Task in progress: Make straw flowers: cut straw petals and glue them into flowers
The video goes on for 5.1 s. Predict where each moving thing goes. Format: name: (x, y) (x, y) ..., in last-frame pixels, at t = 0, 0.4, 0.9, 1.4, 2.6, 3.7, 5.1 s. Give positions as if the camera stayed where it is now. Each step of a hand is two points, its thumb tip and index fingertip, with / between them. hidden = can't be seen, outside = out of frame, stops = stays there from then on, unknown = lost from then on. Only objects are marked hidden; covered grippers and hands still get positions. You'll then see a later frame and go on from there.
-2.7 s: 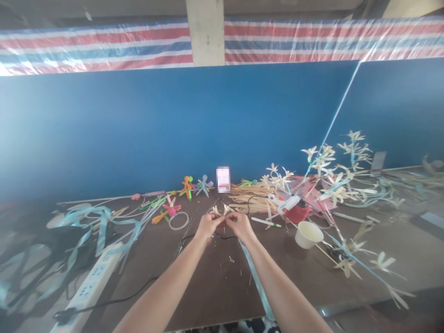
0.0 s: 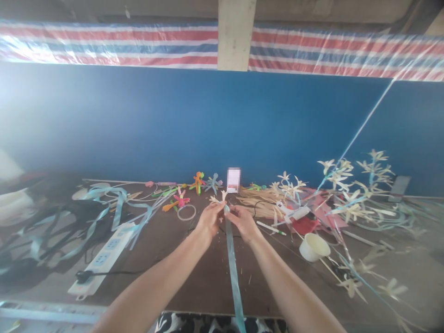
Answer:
cream straw flower sprig on wire stem: (221, 201) (223, 205) (227, 205) (219, 201) (203, 219) (225, 213) (225, 214)
long light blue ribbon: (233, 268) (242, 270) (246, 268) (270, 265) (239, 239) (248, 270) (257, 273)
left hand: (225, 203)/(224, 206) (226, 208)/(227, 211) (230, 208)/(227, 212) (223, 204)/(219, 206) (206, 225)/(205, 222) (227, 218)/(225, 221) (227, 218)/(225, 223)
right hand: (228, 214)/(226, 213) (231, 213)/(232, 218) (238, 212)/(235, 213) (253, 215)/(250, 212) (258, 233)/(255, 234) (229, 223)/(226, 223) (229, 224)/(230, 226)

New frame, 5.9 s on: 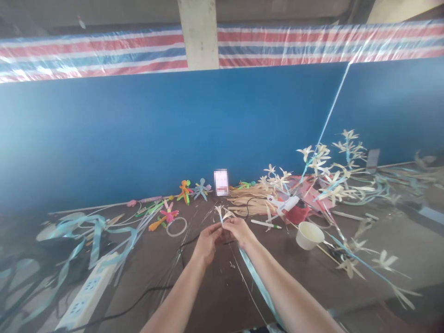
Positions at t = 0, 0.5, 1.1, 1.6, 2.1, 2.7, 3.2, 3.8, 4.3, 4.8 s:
cream straw flower sprig on wire stem: (223, 216) (225, 212) (225, 212) (224, 211) (222, 209) (222, 207) (226, 208) stops
long light blue ribbon: (255, 277) (258, 281) (262, 279) (264, 281) (263, 282) (263, 281) (269, 282) (267, 281) (260, 273) (261, 273)
left hand: (224, 229)/(227, 225) (226, 226)/(226, 228) (225, 225)/(224, 226) (228, 222)/(227, 217) (224, 217)/(225, 213) (225, 214)/(225, 214) (228, 214)/(226, 213) (226, 212)/(224, 212) (225, 212)/(224, 212) (226, 215)/(225, 212)
right hand: (223, 226)/(224, 228) (227, 222)/(229, 224) (226, 221)/(227, 222) (228, 217)/(229, 219) (228, 216)/(229, 218) (227, 216)/(230, 217) (228, 216)/(230, 217) (227, 216)/(228, 217) stops

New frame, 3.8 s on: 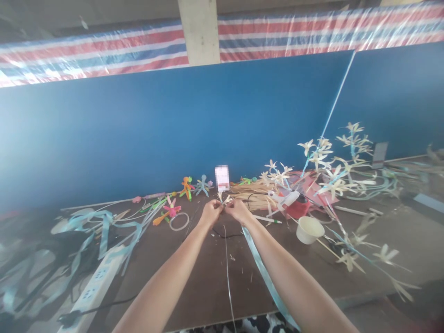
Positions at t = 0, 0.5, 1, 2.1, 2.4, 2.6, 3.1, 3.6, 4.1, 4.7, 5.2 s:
long light blue ribbon: (264, 272) (257, 265) (258, 264) (258, 264) (259, 263) (258, 262) (254, 256) (254, 251) (255, 253) (258, 252) (259, 251)

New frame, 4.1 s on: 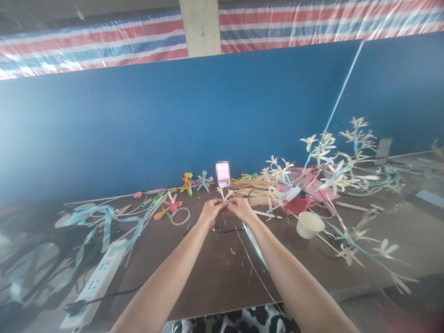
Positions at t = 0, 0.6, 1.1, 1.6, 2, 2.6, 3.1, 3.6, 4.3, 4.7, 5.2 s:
cream straw flower sprig on wire stem: (225, 196) (227, 197) (225, 197) (222, 198) (221, 199) (206, 192) (203, 186) (214, 195) (217, 205) (219, 207) (221, 209)
long light blue ribbon: (255, 247) (259, 247) (259, 246) (229, 205) (262, 233) (229, 242) (232, 261) (244, 271) (243, 273) (244, 275) (256, 271)
left hand: (227, 203)/(226, 202) (229, 205)/(228, 203) (227, 205)/(228, 205) (226, 205)/(226, 207) (227, 205)/(226, 207) (213, 195)/(213, 195) (206, 189)/(206, 187) (221, 196)/(221, 198) (226, 207)/(225, 209) (227, 211)/(226, 215) (228, 214)/(225, 217)
right hand: (229, 206)/(227, 207) (231, 205)/(230, 206) (230, 207)/(229, 207) (231, 211)/(229, 208) (232, 215)/(227, 210) (253, 283)/(237, 256) (281, 256)/(271, 251) (224, 204)/(225, 199) (229, 210)/(228, 211) (233, 214)/(231, 216) (234, 217)/(231, 219)

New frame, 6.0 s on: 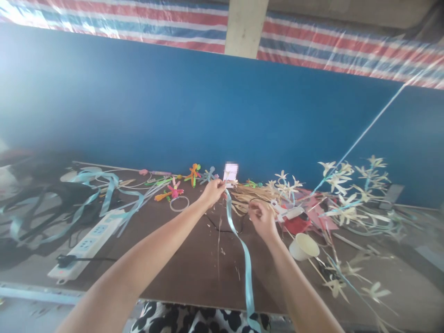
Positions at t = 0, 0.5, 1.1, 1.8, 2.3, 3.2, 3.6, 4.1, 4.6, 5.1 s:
cream straw flower sprig on wire stem: (225, 186) (235, 195) (230, 200) stops
long light blue ribbon: (247, 255) (246, 252) (244, 254) (246, 255) (248, 259) (248, 257) (248, 257) (249, 258) (250, 261) (251, 272)
left hand: (229, 187)/(227, 187) (236, 200)/(234, 203) (231, 204)/(229, 207) (230, 206)/(229, 209) (229, 208)/(230, 210) (226, 214)/(231, 210) (225, 213)/(229, 205) (225, 212)/(228, 208) (228, 212)/(230, 208) (229, 210)/(231, 205)
right hand: (250, 210)/(249, 205) (236, 200)/(235, 200) (230, 203)/(232, 202) (230, 210)/(228, 208) (228, 212)/(226, 211) (229, 208)/(227, 210) (229, 207)/(227, 209) (229, 209)/(230, 212) (229, 209)/(228, 211) (230, 206)/(228, 208)

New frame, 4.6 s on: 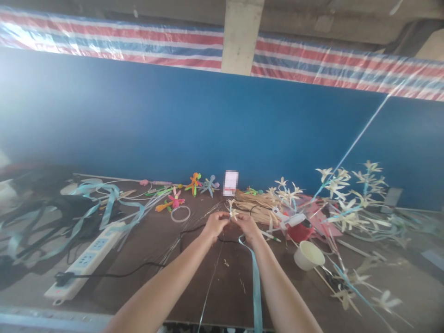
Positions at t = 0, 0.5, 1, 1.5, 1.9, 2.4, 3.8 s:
cream straw flower sprig on wire stem: (231, 212) (233, 210) (235, 207) (231, 206) (231, 206) (219, 199) (212, 201)
long light blue ribbon: (255, 273) (257, 285) (254, 283) (251, 276) (257, 282) (268, 272) (243, 270)
left hand: (231, 222)/(232, 217) (231, 219)/(233, 214) (233, 214)/(234, 213) (231, 210)/(230, 211) (230, 210)/(229, 212) (220, 205)/(217, 204) (211, 208)/(210, 209)
right hand: (232, 218)/(231, 220) (232, 214)/(230, 217) (234, 212)/(234, 216) (232, 212)/(231, 215) (236, 216)/(236, 218) (259, 236)/(257, 241) (285, 221)/(285, 222)

